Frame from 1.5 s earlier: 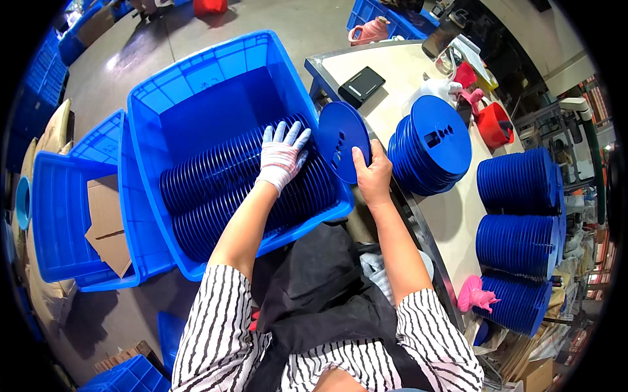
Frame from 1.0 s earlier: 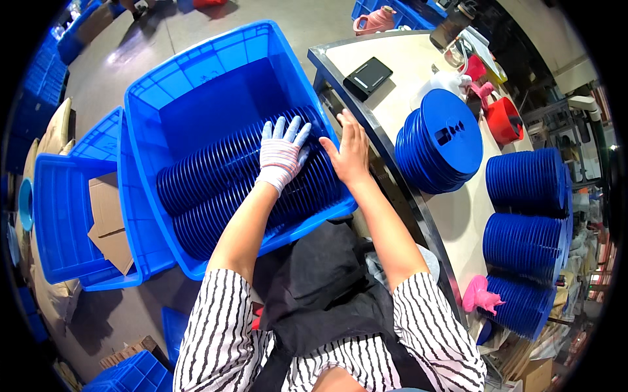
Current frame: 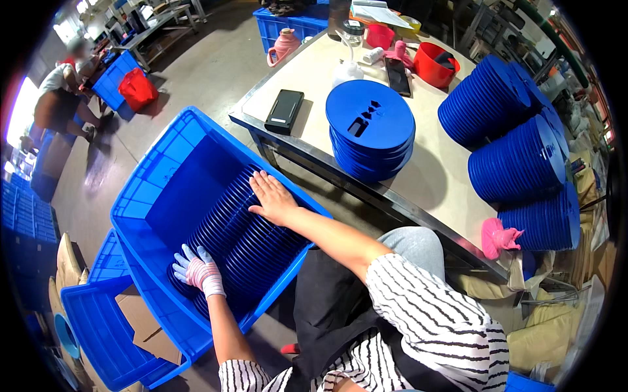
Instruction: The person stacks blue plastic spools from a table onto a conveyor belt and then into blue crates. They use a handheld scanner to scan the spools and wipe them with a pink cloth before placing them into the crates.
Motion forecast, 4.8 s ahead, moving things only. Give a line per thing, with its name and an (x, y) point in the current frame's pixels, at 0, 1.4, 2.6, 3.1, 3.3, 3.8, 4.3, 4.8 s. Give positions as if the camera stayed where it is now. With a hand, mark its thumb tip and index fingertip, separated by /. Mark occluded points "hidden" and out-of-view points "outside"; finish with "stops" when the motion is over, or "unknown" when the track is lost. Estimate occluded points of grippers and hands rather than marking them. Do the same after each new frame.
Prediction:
black handheld scanner: (285, 111) (285, 111) (400, 147) (365, 118) (364, 118) (361, 115) (431, 136) (453, 148)
short stack of blue spools: (371, 129) (364, 142) stops
left hand: (201, 248)/(184, 246) (325, 133)/(335, 127) (331, 211)/(320, 173) (329, 134)/(313, 124) (331, 136)/(312, 124) (322, 136)/(311, 123) (250, 185)/(251, 173) (267, 174)/(268, 174)
right hand: (250, 208)/(252, 177) (424, 116)/(412, 112) (415, 200)/(443, 150) (371, 145)/(383, 118) (371, 145)/(384, 119) (368, 141)/(379, 116) (440, 161)/(447, 137) (464, 177)/(462, 157)

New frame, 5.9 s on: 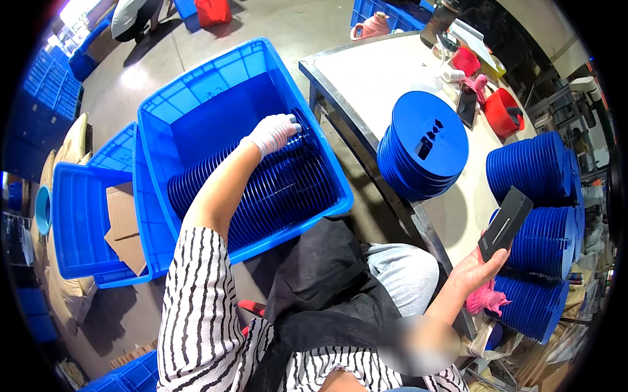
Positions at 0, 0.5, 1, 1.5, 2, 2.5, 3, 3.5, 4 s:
black handheld scanner: hidden (508, 227) (514, 234) (404, 238) (312, 256) (310, 254) (309, 254) (458, 202) hidden
blue plastic spool: (299, 129) (296, 131) (301, 136) (291, 225) (299, 259) (299, 259) (299, 258) (292, 250) (305, 252)
left hand: (292, 135)/(293, 134) (289, 133)/(289, 135) (299, 141)/(297, 142) (242, 214)/(245, 207) (271, 281)/(271, 275) (272, 281)/(272, 276) (270, 281)/(269, 274) (260, 270)/(258, 266) (260, 250)/(260, 243)

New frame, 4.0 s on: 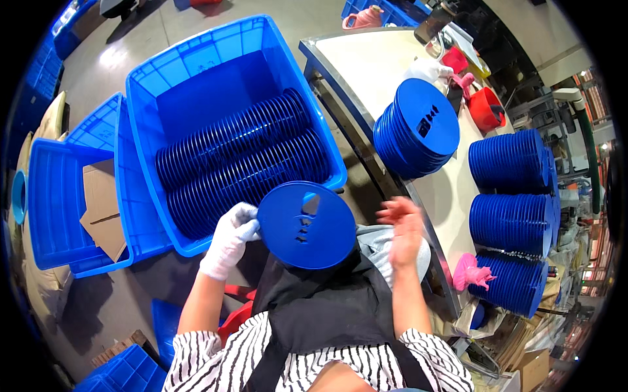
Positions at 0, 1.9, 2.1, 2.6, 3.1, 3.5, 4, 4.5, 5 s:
short stack of blue spools: (417, 128) (417, 128) (417, 128) (417, 128) (420, 127) (387, 124) (188, 140) (178, 138) (170, 130)
blue plastic spool: (306, 224) (301, 107) (301, 107) hidden hidden hidden hidden hidden hidden
left hand: (258, 222)/(258, 216) (294, 131)/(302, 102) (298, 123)/(302, 107) (291, 95)/(289, 88) (401, 89)/(392, 96) (331, 97)/(356, 98) (158, 173)/(181, 144) (160, 178)/(185, 147) (158, 182)/(188, 155)
right hand: (412, 215)/(398, 197) (347, 180)/(348, 162) (391, 198)/(395, 183) (450, 196)/(450, 188) (470, 144)/(439, 134) (447, 140)/(421, 126) (186, 95)/(207, 83) (150, 108)/(176, 94) (135, 111)/(161, 99)

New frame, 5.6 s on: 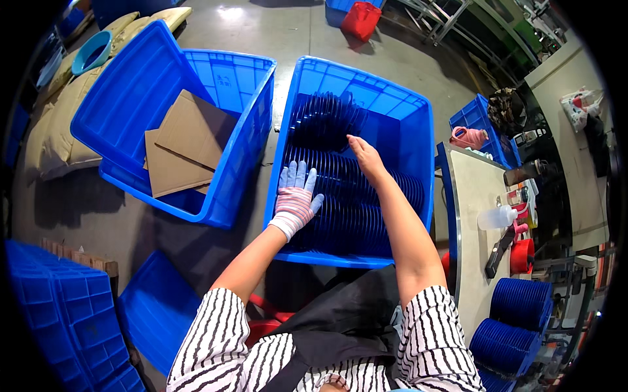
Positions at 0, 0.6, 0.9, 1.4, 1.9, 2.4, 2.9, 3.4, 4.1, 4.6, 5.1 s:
short stack of blue spools: (326, 122) (308, 131) stops
blue plastic spool: hidden (325, 121) (326, 122) (332, 122) (338, 144) (334, 134) (334, 134) (334, 134) hidden hidden hidden
blue plastic spool: hidden (369, 131) (369, 131) (369, 131) (369, 131) (369, 131) (361, 145) (354, 130) (351, 138) (340, 136) (340, 136)
right hand: (348, 138)/(346, 136) (373, 136)/(379, 140) (327, 126)/(339, 120) (338, 121)/(342, 114) (341, 120)/(346, 112) (343, 131)/(351, 119) (366, 150)/(375, 150) (367, 127)/(371, 127) (349, 110)/(355, 105) (365, 126)/(371, 125) (385, 162)/(393, 155)

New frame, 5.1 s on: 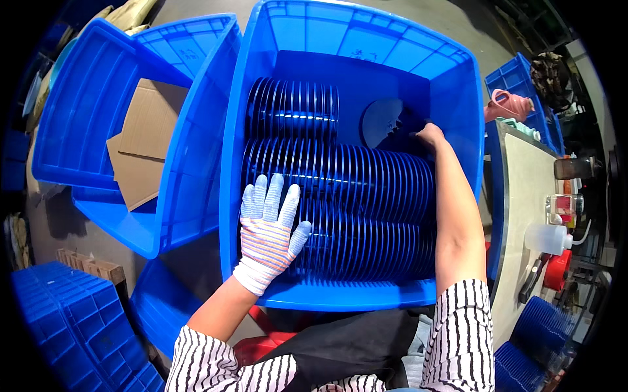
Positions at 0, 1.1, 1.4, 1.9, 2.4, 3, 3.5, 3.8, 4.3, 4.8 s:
blue plastic spool: (392, 127) (396, 65) (321, 113) (333, 125) (274, 121) (335, 110) (315, 111) (319, 109) (318, 108) (270, 105)
left hand: (305, 224)/(294, 187) (310, 222)/(298, 184) (314, 218)/(301, 181) stops
right hand: (409, 135)/(420, 125) (442, 78)/(445, 81) (382, 97)/(386, 102) (390, 99)/(398, 106) (277, 73)/(310, 77) (347, 96)/(355, 98) (383, 91)/(366, 87) (383, 93)/(371, 89) (374, 93)/(366, 92) (287, 79)/(296, 84)

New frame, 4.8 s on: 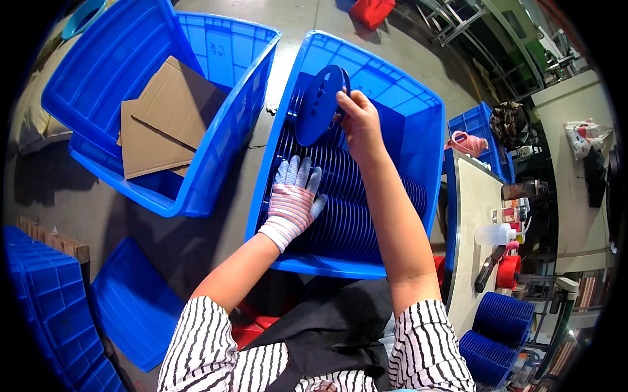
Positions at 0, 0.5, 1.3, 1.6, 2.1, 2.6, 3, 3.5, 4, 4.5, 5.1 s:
blue plastic spool: (322, 106) (346, 128) (346, 128) (346, 128) hidden hidden hidden hidden hidden hidden hidden
pink cloth pad: hidden hidden (440, 382) (440, 382) (440, 382) (440, 382) (440, 382) (440, 382) (440, 379) (401, 369) outside
left hand: (323, 198)/(317, 169) (322, 198)/(318, 169) (316, 131)/(304, 114) (393, 245)/(398, 230) (404, 288)/(411, 277) (407, 292)/(410, 284) (411, 299)/(413, 292) (407, 293)/(409, 285) (408, 313)/(424, 305) (404, 370)/(411, 363) outside
right hand: (341, 93)/(342, 98) (360, 163)/(367, 150) (378, 308)/(389, 292) (306, 349)/(315, 324) (297, 390)/(302, 382) (345, 386)/(349, 376) (362, 385)/(366, 376) outside (429, 379)/(435, 389) (417, 383)/(418, 375) (296, 382)/outside

